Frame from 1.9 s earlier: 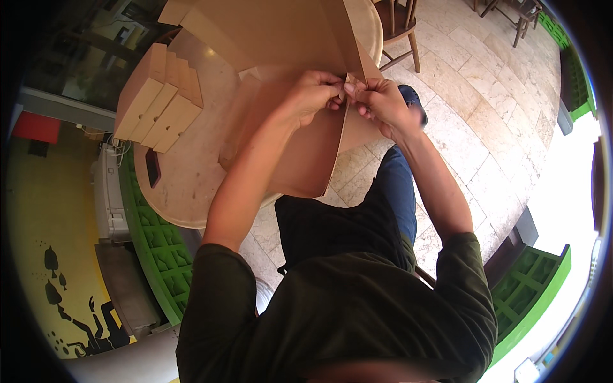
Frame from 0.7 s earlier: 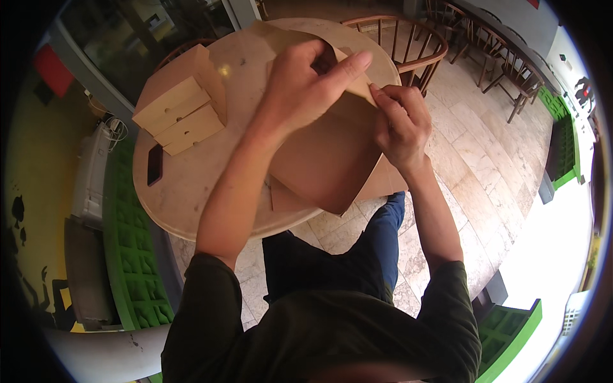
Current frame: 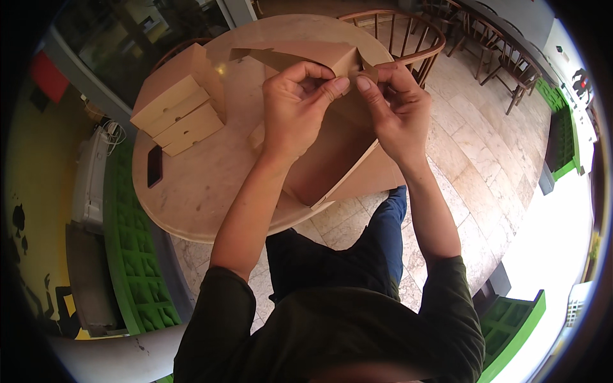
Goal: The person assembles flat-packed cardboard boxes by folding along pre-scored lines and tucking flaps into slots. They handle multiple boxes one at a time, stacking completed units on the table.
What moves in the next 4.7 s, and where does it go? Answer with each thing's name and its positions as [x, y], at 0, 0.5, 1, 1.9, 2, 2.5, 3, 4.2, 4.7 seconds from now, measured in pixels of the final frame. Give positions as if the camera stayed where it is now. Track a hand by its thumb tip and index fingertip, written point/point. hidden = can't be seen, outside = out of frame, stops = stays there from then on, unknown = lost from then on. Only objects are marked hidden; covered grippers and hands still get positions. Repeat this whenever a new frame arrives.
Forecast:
brown cardboard pizza box: [330, 129] [335, 130] [337, 132] [334, 121] [339, 119] [355, 124] [363, 132] [372, 133] [375, 130]
left hand: [343, 80]/[335, 80] [346, 81]/[345, 83] [352, 75]/[358, 62] [298, 133]/[283, 121] [297, 132]/[288, 126] [298, 135]/[303, 139] [313, 147]/[312, 148] [319, 146]/[322, 150] [309, 143]/[309, 147]
right hand: [359, 82]/[360, 78] [362, 84]/[363, 80] [357, 86]/[374, 68] [393, 40]/[403, 17] [350, 84]/[343, 59] [298, 99]/[303, 109] [322, 143]/[318, 141] [323, 143]/[323, 151] [319, 150]/[322, 153]

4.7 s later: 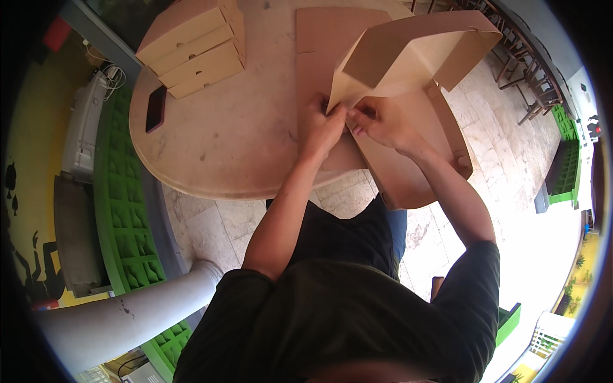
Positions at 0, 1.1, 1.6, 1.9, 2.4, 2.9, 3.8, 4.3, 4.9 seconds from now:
brown cardboard pizza box: [414, 105] [420, 104] [434, 115] [437, 114] [448, 117] [407, 92] [397, 111] [393, 110] [383, 96]
left hand: [341, 103]/[339, 106] [362, 37]/[349, 55] [383, 41]/[366, 60] [381, 43]/[358, 56] [360, 13]/outside outside [321, 150]/[329, 113] [322, 150]/[330, 116] [339, 110]/[318, 97]
right hand: [351, 113]/[351, 116] [379, 48]/[380, 36] [390, 53]/[393, 39] [397, 40]/[385, 37] [366, 23]/[364, 27] [474, 38]/[470, 13] [416, 171]/[427, 139] [418, 166]/[425, 139] [420, 131]/[425, 123]

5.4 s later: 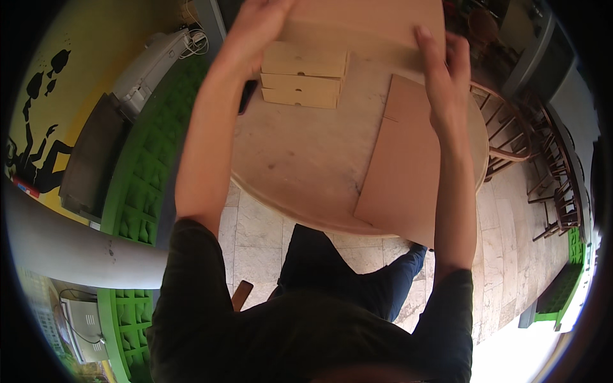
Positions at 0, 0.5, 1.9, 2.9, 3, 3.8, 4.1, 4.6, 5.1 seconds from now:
brown cardboard pizza box: [359, 24] [309, 31] [277, 6] stops
stack of folded cardboard boxes: [304, 74] [304, 74] [319, 51] [293, 53] stops
flat cardboard box blank: [404, 158] [404, 158] [404, 158] [406, 201] [408, 202] [415, 207] [414, 209] stops
left hand: outside [271, 17]/[270, 25] [304, 72]/[295, 68] [241, 88]/[221, 80] [246, 88]/[227, 78] [376, 224]/[380, 205] [380, 227]/[377, 209] [385, 216]/[372, 209] [373, 224]/[377, 207]
right hand: [418, 28]/[432, 36] [333, 25]/[357, 30] [319, 103]/[334, 89] [414, 238]/[417, 216] [415, 240]/[418, 219] [426, 232]/[419, 224] stops

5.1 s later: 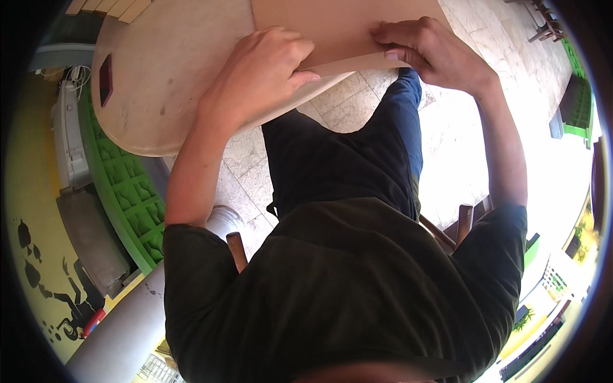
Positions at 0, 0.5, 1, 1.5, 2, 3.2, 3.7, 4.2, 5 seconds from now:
flat cardboard box blank: [343, 24] [341, 24] [341, 20] [345, 17] [349, 20] [326, 7] outside outside outside
left hand: [310, 75]/[301, 51] [307, 64]/[297, 59] [304, 47]/[291, 52] [324, 61]/[317, 43] [324, 64]/[329, 53] [361, 56]/[364, 16] [381, 79]/[363, 30] [379, 76]/[363, 28] [349, 15]/[343, 16]
right hand: [390, 51]/[380, 39] [391, 51]/[382, 38] [391, 53]/[386, 37] [397, 47]/[387, 35] [401, 56]/[389, 39] [386, 23]/[385, 0] outside outside [434, 29]/outside

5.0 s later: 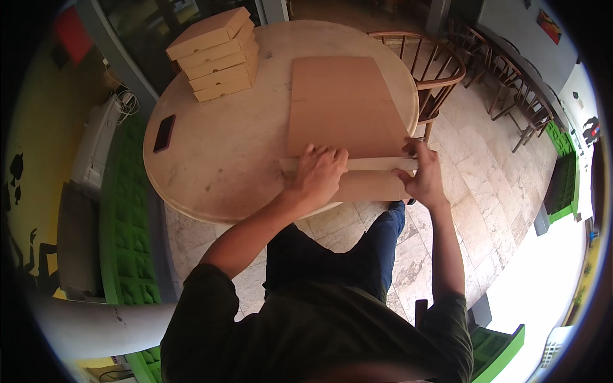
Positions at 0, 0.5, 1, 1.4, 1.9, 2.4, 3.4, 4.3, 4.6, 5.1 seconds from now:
flat cardboard box blank: [343, 110] [359, 78] [353, 17] [342, 142] [339, 92] [337, 111] [335, 109] [304, 35] [298, 61] [341, 37]
left hand: [342, 164]/[337, 165] [360, 152]/[356, 112] [344, 176]/[313, 139] [297, 181]/[305, 166] [292, 103]/[284, 99] [323, 120]/[313, 102] [330, 134]/[323, 115] [262, 51]/[261, 40] [250, 87]/[248, 74] [284, 43]/[288, 47]
right hand: [397, 171]/[408, 139] [402, 85]/[403, 80] [431, 49]/[431, 43] [404, 197]/[404, 182] [399, 81]/[403, 83] [368, 87]/[385, 88] [351, 99]/[351, 93] [389, 72]/[393, 64] [374, 53]/[387, 44] [417, 2]/outside

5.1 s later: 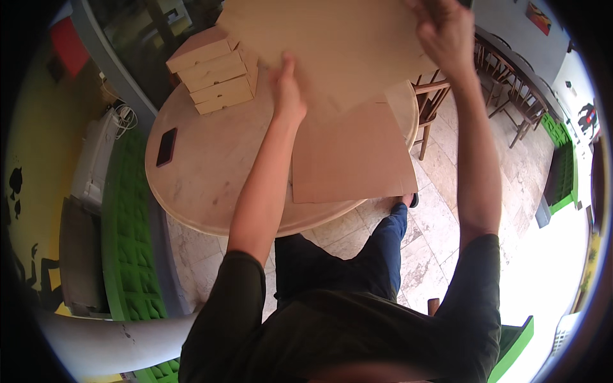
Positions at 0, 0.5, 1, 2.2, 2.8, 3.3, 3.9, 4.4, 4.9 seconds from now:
flat cardboard box blank: [345, 48] [334, 115] [340, 130] [333, 122] [339, 114] [367, 86] [356, 79] [344, 159] [345, 112]
left hand: [288, 54]/[291, 58] [325, 170]/[325, 160] [303, 174]/[309, 170] [345, 187]/[338, 157] [328, 160]/[327, 156] [345, 110]/[341, 84] [322, 162]/[286, 137] [290, 178]/[300, 169] [300, 106]/[290, 104]
right hand: [419, 11]/outside [367, 160]/[360, 152] [364, 167]/[360, 163] [345, 131]/[353, 112] [381, 165]/[382, 147] [401, 92]/[401, 84] [418, 96]/[419, 91] [400, 204]/[396, 187] [389, 85]/[395, 88]

